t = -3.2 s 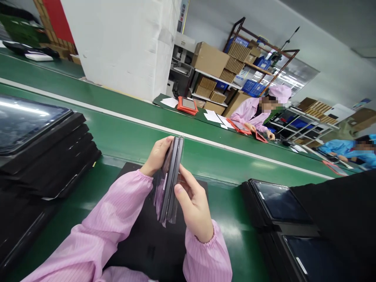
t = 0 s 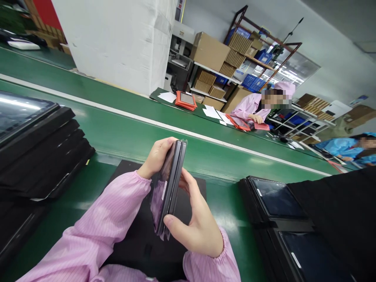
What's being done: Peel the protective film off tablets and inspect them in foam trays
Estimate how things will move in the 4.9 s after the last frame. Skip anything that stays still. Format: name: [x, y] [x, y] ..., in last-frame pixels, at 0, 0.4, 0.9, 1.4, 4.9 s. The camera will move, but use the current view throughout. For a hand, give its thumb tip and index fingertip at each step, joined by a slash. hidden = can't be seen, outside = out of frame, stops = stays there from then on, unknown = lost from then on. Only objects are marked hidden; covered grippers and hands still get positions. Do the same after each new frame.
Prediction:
pair of dark grey tablets: [169, 187] [168, 194] [169, 201] [169, 208] [162, 201]
left hand: [174, 137]/[178, 151] [175, 142]/[181, 155] [177, 147]/[181, 160] [178, 150]/[181, 165] [160, 143]/[161, 158]
right hand: [165, 216]/[178, 167] [161, 223]/[176, 167] [166, 210]/[179, 172] [163, 217]/[177, 172] [152, 184]/[161, 154]

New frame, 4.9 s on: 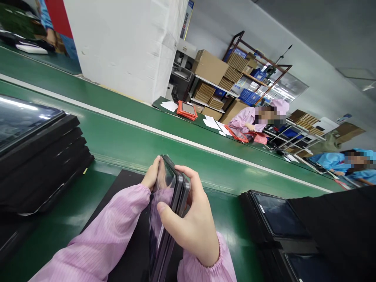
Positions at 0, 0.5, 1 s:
right hand: [160, 205]/[170, 171] [162, 190]/[169, 162] [172, 188]/[169, 174]

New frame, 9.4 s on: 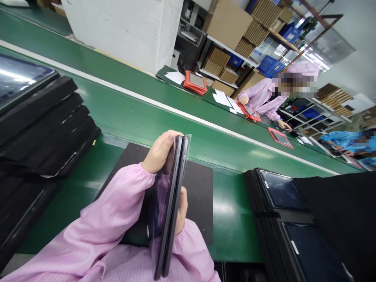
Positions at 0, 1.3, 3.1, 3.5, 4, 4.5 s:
pair of dark grey tablets: [169, 204] [177, 218] [174, 239] [172, 236] [177, 230] [193, 201]
right hand: [177, 203]/[171, 183] [187, 200]/[194, 153] [184, 224]/[197, 166] [183, 205]/[195, 167] [180, 208]/[205, 174] [179, 239]/[227, 209]

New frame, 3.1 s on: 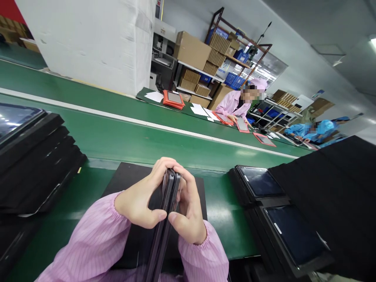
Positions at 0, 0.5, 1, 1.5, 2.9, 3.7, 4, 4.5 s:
pair of dark grey tablets: [162, 227] [161, 226] [167, 226] [176, 197] [174, 193] [184, 201] [160, 239] [160, 204]
left hand: [172, 216]/[182, 173] [175, 204]/[180, 173] [161, 170]/[168, 160] [157, 139]/[164, 157] [171, 146]/[173, 159] [185, 157]/[181, 166] [152, 230]/[150, 223] [150, 221]/[150, 209]
right hand: [168, 213]/[175, 168] [168, 201]/[173, 170] [167, 207]/[183, 174] [169, 232]/[199, 195] [161, 222]/[180, 182] [178, 237]/[189, 197] [175, 221]/[159, 233] [179, 203]/[181, 189]

